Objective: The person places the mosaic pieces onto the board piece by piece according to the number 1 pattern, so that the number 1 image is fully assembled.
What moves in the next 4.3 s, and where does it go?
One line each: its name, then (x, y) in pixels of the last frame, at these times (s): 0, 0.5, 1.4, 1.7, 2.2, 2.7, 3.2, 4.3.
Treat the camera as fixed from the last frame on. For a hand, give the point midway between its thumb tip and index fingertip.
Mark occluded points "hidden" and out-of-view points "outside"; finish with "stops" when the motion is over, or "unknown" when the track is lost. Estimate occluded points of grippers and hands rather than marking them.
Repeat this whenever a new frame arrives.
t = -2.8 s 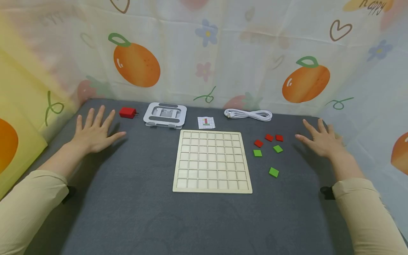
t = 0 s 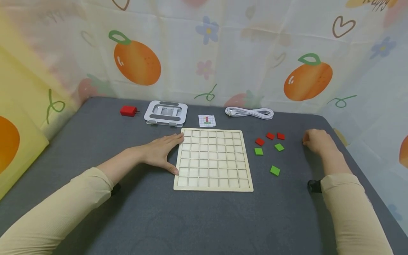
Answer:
yellow mosaic tile: hidden hidden (295, 131) (275, 124) (236, 119) (212, 117) (203, 124) (204, 141)
right hand: (300, 142) (302, 142) (288, 130) (270, 122) (232, 116) (210, 115) (200, 123) (201, 138)

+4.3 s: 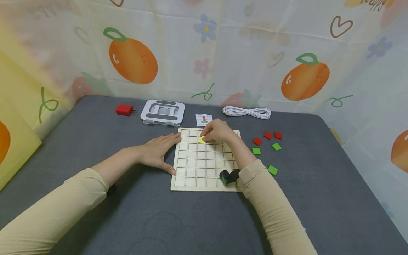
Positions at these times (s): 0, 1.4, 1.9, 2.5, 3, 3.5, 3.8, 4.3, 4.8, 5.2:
red mosaic tile: (278, 135) (278, 135) (278, 135) (278, 135) (278, 135) (279, 135) (279, 135) (280, 133) (271, 122) (253, 120)
right hand: (198, 138) (230, 121) (263, 125) (270, 133) (271, 134) (272, 136) (273, 135) (276, 132) (267, 120) (249, 120)

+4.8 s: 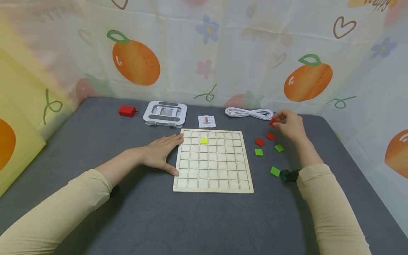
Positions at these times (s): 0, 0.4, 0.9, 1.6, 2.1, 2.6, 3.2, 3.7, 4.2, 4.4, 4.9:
red mosaic tile: (273, 123) (255, 121) (237, 125) (223, 125) (213, 135) (212, 141) stops
right hand: (269, 121) (251, 121) (232, 124) (219, 123) (209, 134) (208, 138) (208, 140) (208, 139) (216, 132) (225, 131) (244, 132)

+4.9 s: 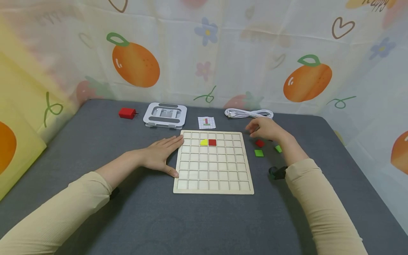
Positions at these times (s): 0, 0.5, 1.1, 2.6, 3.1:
red mosaic tile: (259, 144) (259, 144) (260, 144) (251, 137) (237, 139)
right hand: (244, 133) (254, 139) (255, 143) (247, 135) (232, 137)

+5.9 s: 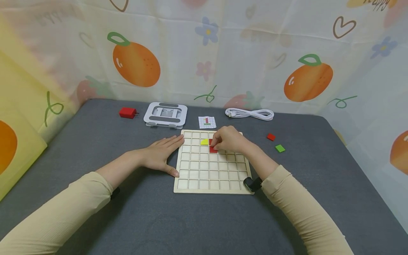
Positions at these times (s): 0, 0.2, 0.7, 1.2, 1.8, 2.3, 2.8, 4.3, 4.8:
right hand: (210, 148) (209, 148) (212, 141) (227, 135) (249, 132) (260, 133) (265, 136) stops

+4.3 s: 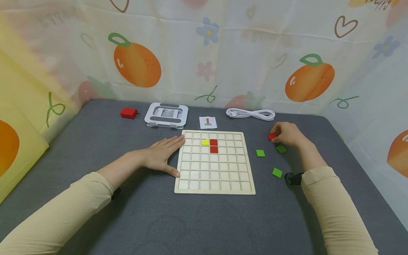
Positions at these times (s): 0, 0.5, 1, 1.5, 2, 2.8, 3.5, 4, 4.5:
red mosaic tile: (272, 137) (272, 137) (268, 134) (259, 134) (246, 136) (221, 146) (214, 155) stops
right hand: (268, 138) (268, 136) (263, 133) (255, 133) (242, 136) (217, 145) (211, 153) stops

